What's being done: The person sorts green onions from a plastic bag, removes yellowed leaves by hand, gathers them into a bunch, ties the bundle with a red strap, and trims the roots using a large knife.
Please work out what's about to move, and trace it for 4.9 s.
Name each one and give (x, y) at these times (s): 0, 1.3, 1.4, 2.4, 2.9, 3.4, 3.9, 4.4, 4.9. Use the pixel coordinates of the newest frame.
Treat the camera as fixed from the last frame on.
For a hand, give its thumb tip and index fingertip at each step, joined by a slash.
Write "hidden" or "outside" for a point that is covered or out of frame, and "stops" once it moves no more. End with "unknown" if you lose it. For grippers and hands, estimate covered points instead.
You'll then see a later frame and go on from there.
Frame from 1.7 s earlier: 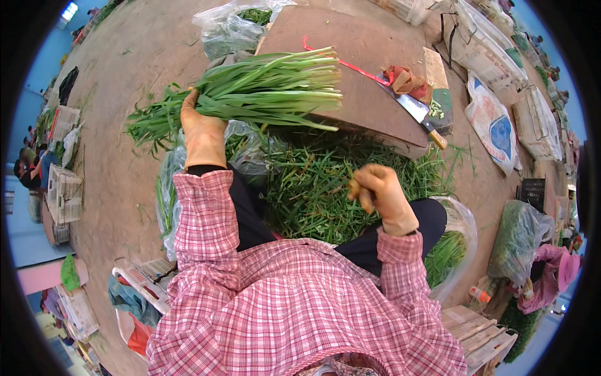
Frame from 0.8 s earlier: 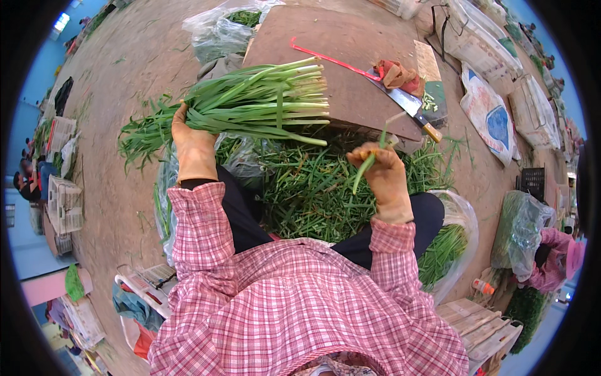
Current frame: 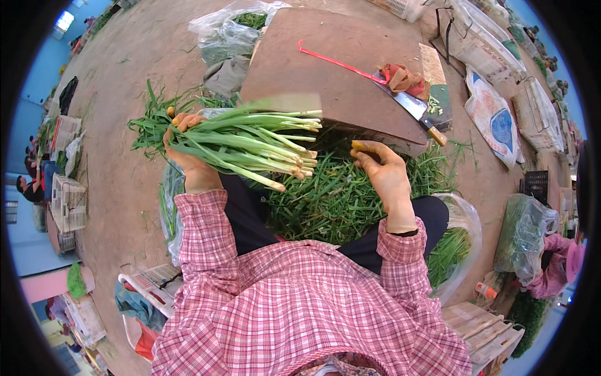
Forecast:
bunch of green onions: (224, 139) (224, 149) (221, 147) (230, 141) (219, 137) (218, 141) (211, 141) (228, 120) (239, 114)
left hand: (168, 130)/(167, 110) (170, 131)/(171, 103) (173, 130)/(172, 103) (206, 131)/(202, 104) (170, 134)/(164, 110) (170, 132)/(164, 107) (170, 132)/(165, 108) (177, 117)/(171, 101) (201, 109)/(203, 102)
right hand: (362, 154)/(357, 149) (332, 150)/(327, 142) (358, 149)/(354, 143) (291, 111)/(287, 111) (387, 152)/(389, 144) (375, 168)/(369, 160) (360, 160)/(359, 158) (344, 171)/(346, 156) (340, 105)/(344, 104)

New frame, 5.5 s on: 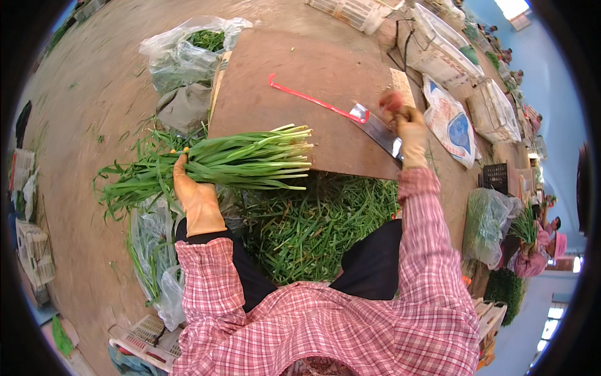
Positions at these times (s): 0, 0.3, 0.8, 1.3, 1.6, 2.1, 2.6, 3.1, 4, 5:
bunch of green onions: (216, 162) (211, 164) (213, 164) (212, 179) (194, 189) (200, 203) (209, 225) (208, 224) (232, 226) (304, 175)
stained red cloth: (392, 103) (277, 142) (298, 138) (342, 164) (389, 174) (408, 198) (398, 180) (383, 192) (317, 211) (328, 213)
left hand: (184, 154)/(186, 147) (186, 154)/(186, 150) (175, 160)/(176, 150) (166, 182)/(151, 164) (137, 200)/(128, 184) (131, 218)/(117, 198) (133, 235)/(119, 206) (134, 229)/(122, 203) (174, 213)/(167, 177) (248, 158)/(256, 146)
right hand: (395, 115)/(398, 111) (293, 156)/(288, 148) (312, 159)/(312, 138) (347, 185)/(353, 159) (385, 183)/(388, 169) (404, 198)/(401, 184) (390, 194)/(386, 176) (386, 207)/(383, 186) (331, 226)/(324, 204) (394, 173)/(399, 137)

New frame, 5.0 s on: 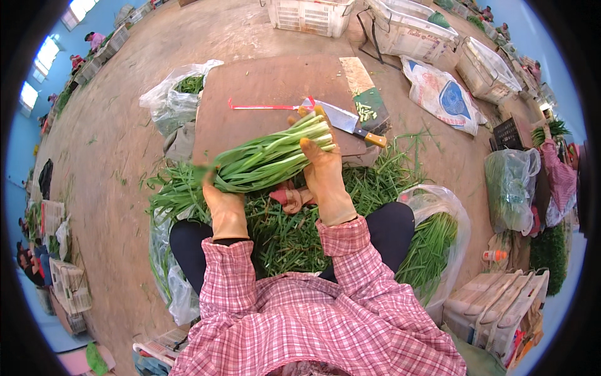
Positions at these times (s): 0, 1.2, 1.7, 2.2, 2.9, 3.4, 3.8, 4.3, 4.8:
bunch of green onions: (246, 166) (406, 72) (312, 166) (303, 125) (320, 136) (319, 141) (324, 154) (327, 158) (409, 146)
left hand: (212, 167)/(219, 157) (270, 207)/(320, 216) (303, 200)/(340, 193) (331, 188)/(332, 164) (253, 114)/(249, 107) (254, 111)/(258, 116) (258, 112)/(260, 112) (145, 97)/(154, 96) (307, 210)/(314, 205)

